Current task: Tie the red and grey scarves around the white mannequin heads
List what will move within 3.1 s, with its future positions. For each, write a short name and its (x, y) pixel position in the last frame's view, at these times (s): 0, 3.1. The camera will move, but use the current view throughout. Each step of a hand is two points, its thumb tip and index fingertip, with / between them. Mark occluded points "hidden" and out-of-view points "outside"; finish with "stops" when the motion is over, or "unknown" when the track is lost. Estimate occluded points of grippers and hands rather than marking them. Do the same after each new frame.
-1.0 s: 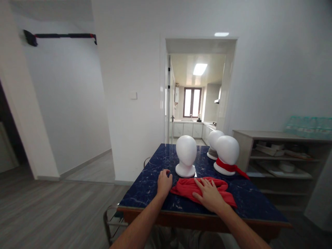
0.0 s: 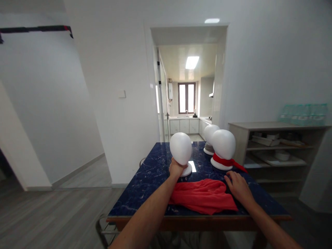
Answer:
white mannequin head: (181, 151) (153, 140)
white mannequin head: (224, 147) (179, 150)
deep red scarf: (227, 163) (210, 166)
left hand: (187, 166)/(176, 158) (181, 175)/(174, 160)
right hand: (225, 176)/(226, 177) (178, 165)/(183, 158)

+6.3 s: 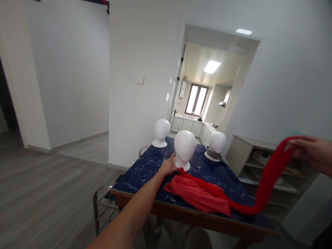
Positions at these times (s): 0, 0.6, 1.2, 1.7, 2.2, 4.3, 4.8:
white mannequin head: (184, 148) (185, 148) (184, 148) (156, 137) stops
white mannequin head: (217, 144) (217, 144) (217, 144) (217, 144) (217, 144) (218, 145) (186, 151)
deep red scarf: hidden (223, 194) (202, 185) stops
grey scarf: (213, 154) (213, 154) (213, 154) (213, 154) (213, 154) (213, 155) (222, 172)
left hand: (180, 170)/(175, 153) (180, 168)/(177, 156) (186, 162)/(179, 153) (157, 149)/(152, 145) (156, 158)/(148, 151) (153, 161)/(145, 153) (157, 156)/(154, 157)

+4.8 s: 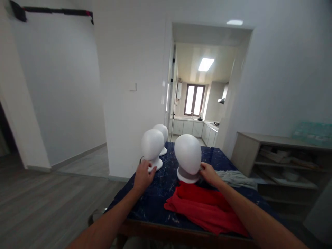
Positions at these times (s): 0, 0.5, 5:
grey scarf: (231, 178) (227, 180) (226, 208)
left hand: (155, 167)/(152, 168) (187, 183)/(183, 164) (176, 173)/(177, 163)
right hand: (198, 171)/(195, 169) (196, 173)/(194, 167) (183, 210)/(181, 192)

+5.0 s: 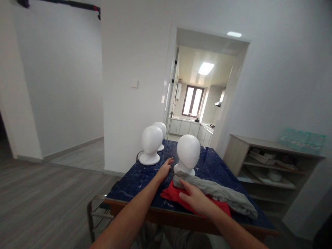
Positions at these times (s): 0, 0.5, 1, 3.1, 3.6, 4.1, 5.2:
white mannequin head: (188, 154) (186, 150) (184, 146) (135, 159) stops
coral red scarf: (179, 197) (179, 197) (179, 197) (203, 190) (182, 160) (177, 151) (179, 158)
deep red scarf: (218, 205) (218, 205) (218, 205) (202, 188) (182, 160) (175, 152) (176, 153)
grey scarf: (215, 192) (215, 192) (215, 192) (212, 180) (180, 152) (168, 149) (170, 151)
right hand: (177, 195)/(176, 182) (220, 195)/(220, 189) (217, 196)/(219, 186) (220, 192)/(216, 185) (186, 154)/(186, 151) (181, 154)/(180, 150) (205, 174)/(206, 175)

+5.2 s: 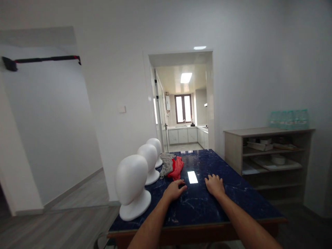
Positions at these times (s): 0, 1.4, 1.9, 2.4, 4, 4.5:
white mannequin head: (132, 184) (132, 184) (132, 184) (132, 184) (189, 167) (192, 167)
left hand: (187, 187)/(186, 184) (187, 187)/(187, 185) (184, 184)/(185, 182) (128, 217)/(113, 209) (196, 183)/(185, 172) (199, 184)/(188, 172)

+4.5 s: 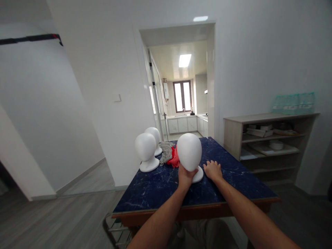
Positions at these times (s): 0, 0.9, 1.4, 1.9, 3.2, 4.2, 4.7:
coral red scarf: (174, 160) (174, 160) (174, 160) (176, 160) (175, 126) (194, 150) (173, 177)
left hand: (197, 170)/(186, 159) (177, 169)/(178, 164) (171, 178)/(173, 174) (176, 160)/(177, 156) (171, 86)/(170, 76) (169, 90)/(174, 77) (205, 138)/(214, 132)
right hand: (204, 165)/(207, 165) (204, 165)/(207, 165) (204, 165)/(207, 164) (204, 165)/(207, 165) (188, 163)/(185, 150) (221, 213)/(206, 205) (161, 212)/(154, 188)

